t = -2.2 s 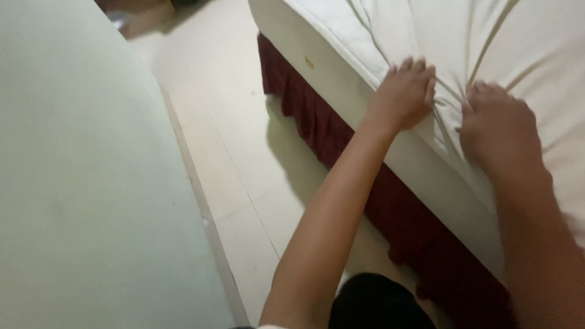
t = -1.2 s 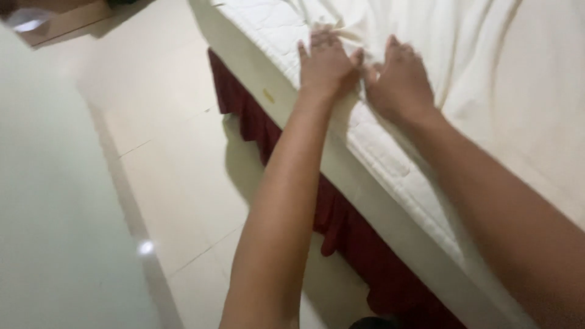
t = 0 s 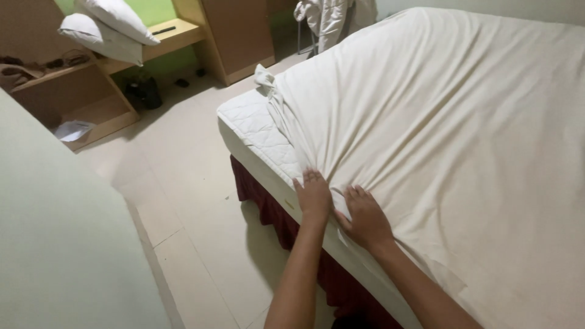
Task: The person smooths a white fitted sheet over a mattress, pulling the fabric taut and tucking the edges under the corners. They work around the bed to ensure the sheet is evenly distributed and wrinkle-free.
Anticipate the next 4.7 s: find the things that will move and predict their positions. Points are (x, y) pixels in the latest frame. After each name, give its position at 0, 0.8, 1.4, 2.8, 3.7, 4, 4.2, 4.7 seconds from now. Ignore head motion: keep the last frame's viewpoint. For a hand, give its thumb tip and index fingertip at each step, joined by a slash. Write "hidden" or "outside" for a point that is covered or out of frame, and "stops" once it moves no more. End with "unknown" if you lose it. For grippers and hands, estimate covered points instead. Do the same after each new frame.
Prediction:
white bed sheet: (452, 133) (472, 144) (474, 155) (475, 158) (405, 120) (405, 121) (417, 122) (391, 118)
left hand: (320, 185)/(312, 169) (339, 194)/(331, 173) (339, 188)/(329, 170) (349, 190)/(339, 174) (316, 152)/(304, 139) (307, 158)/(300, 145) (299, 165)/(290, 154) (295, 134)/(289, 128)
right hand: (337, 208)/(346, 189) (365, 228)/(370, 209) (357, 231)/(358, 213) (355, 229)/(364, 197) (321, 166)/(329, 152) (315, 163)/(319, 155) (304, 172)/(308, 159) (301, 143)/(311, 127)

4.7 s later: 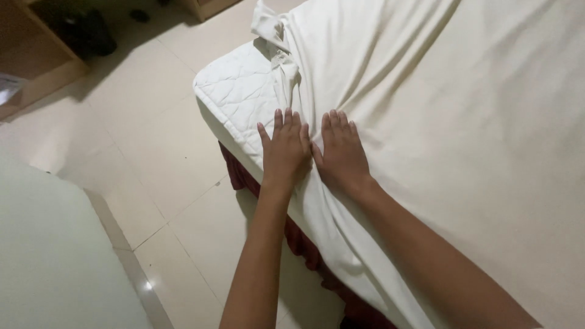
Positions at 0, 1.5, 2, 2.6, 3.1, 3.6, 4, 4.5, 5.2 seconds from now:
white bed sheet: (462, 119) (459, 15) (469, 20) (483, 49) (489, 50) (535, 53) outside (584, 134) (561, 136)
left hand: (304, 131)/(292, 115) (291, 78)/(277, 56) (268, 86)/(259, 60) (284, 87)/(271, 64) (286, 84)/(275, 63) (289, 77)/(280, 60) (303, 101)/(288, 79) (327, 140)/(317, 119) (299, 132)/(290, 107)
right hand: (313, 147)/(327, 118) (297, 96)/(298, 72) (282, 88)/(278, 70) (296, 93)/(295, 73) (299, 93)/(299, 72) (312, 89)/(321, 66) (343, 134)/(347, 110) (338, 182)/(343, 157) (329, 155)/(332, 133)

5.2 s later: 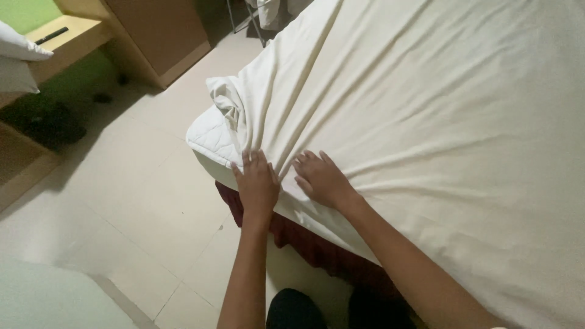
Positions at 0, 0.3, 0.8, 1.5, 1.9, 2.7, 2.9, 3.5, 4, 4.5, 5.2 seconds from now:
white bed sheet: (434, 128) (418, 118) (367, 108) (363, 106) (329, 107) (319, 122) (316, 121) (321, 120) (317, 120) (310, 123) (336, 109)
left hand: (271, 169)/(260, 153) (269, 152)/(251, 137) (254, 132)/(239, 120) (217, 156)/(213, 144) (228, 119)/(221, 103) (184, 149)/(182, 140) (191, 141)/(183, 135) (199, 140)/(198, 137) (179, 145)/(183, 145) (214, 143)/(199, 134) (273, 151)/(263, 132)
right hand: (297, 179)/(296, 163) (285, 171)/(294, 145) (261, 153)/(258, 132) (245, 151)/(244, 144) (227, 143)/(231, 114) (192, 159)/(190, 152) (202, 161)/(202, 143) (218, 158)/(213, 147) (196, 161)/(198, 152) (222, 151)/(223, 134) (278, 149)/(284, 131)

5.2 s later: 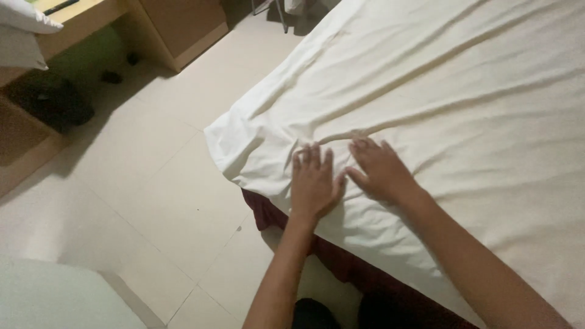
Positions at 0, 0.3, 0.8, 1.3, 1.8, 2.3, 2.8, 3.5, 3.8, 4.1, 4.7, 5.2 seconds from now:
white bed sheet: (434, 123) (460, 129) (541, 136) outside outside outside outside outside outside outside outside outside
left hand: (342, 172)/(325, 147) (385, 184)/(373, 159) (408, 188)/(406, 170) (503, 234)/(484, 205) (512, 234)/(498, 214) (528, 245)/(518, 222) (547, 272)/(539, 259) outside outside outside outside outside
right hand: (348, 170)/(352, 145) (407, 183)/(408, 161) (435, 176)/(432, 168) (540, 239)/(533, 211) (556, 234)/(543, 220) (564, 241)/(556, 229) outside/(581, 259) outside outside outside outside outside

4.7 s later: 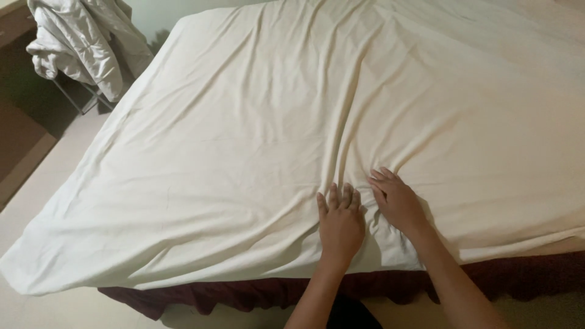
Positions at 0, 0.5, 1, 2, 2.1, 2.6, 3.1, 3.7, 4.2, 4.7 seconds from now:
white bed sheet: (320, 133) (322, 132) (324, 131) (326, 132) (328, 134) (324, 138) (307, 137) (291, 132) stops
left hand: (362, 208)/(355, 191) (371, 219)/(368, 202) (409, 219)/(403, 197) (460, 229)/(455, 210) (463, 233)/(458, 216) (393, 220)/(381, 196) (289, 193)/(274, 179) (282, 194)/(273, 179) (285, 197)/(275, 181) (286, 191)/(269, 175)
right hand: (376, 190)/(369, 180) (392, 199)/(384, 193) (425, 197)/(425, 186) (482, 201)/(483, 195) (486, 203)/(487, 197) (419, 200)/(423, 189) (296, 193)/(304, 174) (294, 192)/(294, 176) (298, 194)/(297, 179) (296, 191)/(301, 174)

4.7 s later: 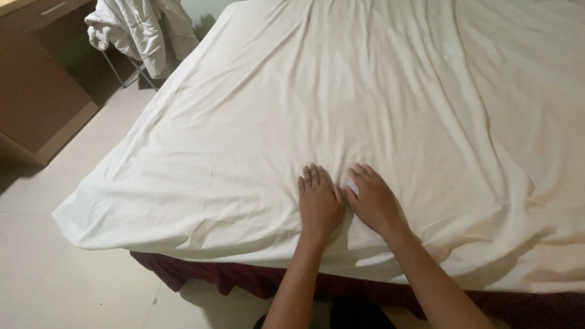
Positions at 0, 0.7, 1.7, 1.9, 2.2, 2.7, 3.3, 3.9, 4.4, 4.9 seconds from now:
white bed sheet: (352, 128) (334, 123) (299, 128) (287, 132) (292, 131) (292, 127) (281, 114) (265, 120) (279, 109) (279, 109)
left hand: (336, 186)/(318, 167) (316, 158)/(306, 143) (262, 139)/(257, 129) (261, 141)/(255, 129) (261, 147)/(256, 137) (264, 153)/(257, 139) (248, 130)/(241, 123) (247, 127)/(241, 122) (245, 127)/(238, 120) (208, 51)/(196, 40)
right hand: (346, 187)/(352, 170) (324, 156)/(330, 142) (279, 141)/(283, 128) (277, 140)/(282, 127) (275, 144)/(280, 132) (275, 145)/(279, 133) (256, 129)/(261, 120) (252, 130)/(255, 120) (250, 124)/(254, 114) (226, 44)/(234, 33)

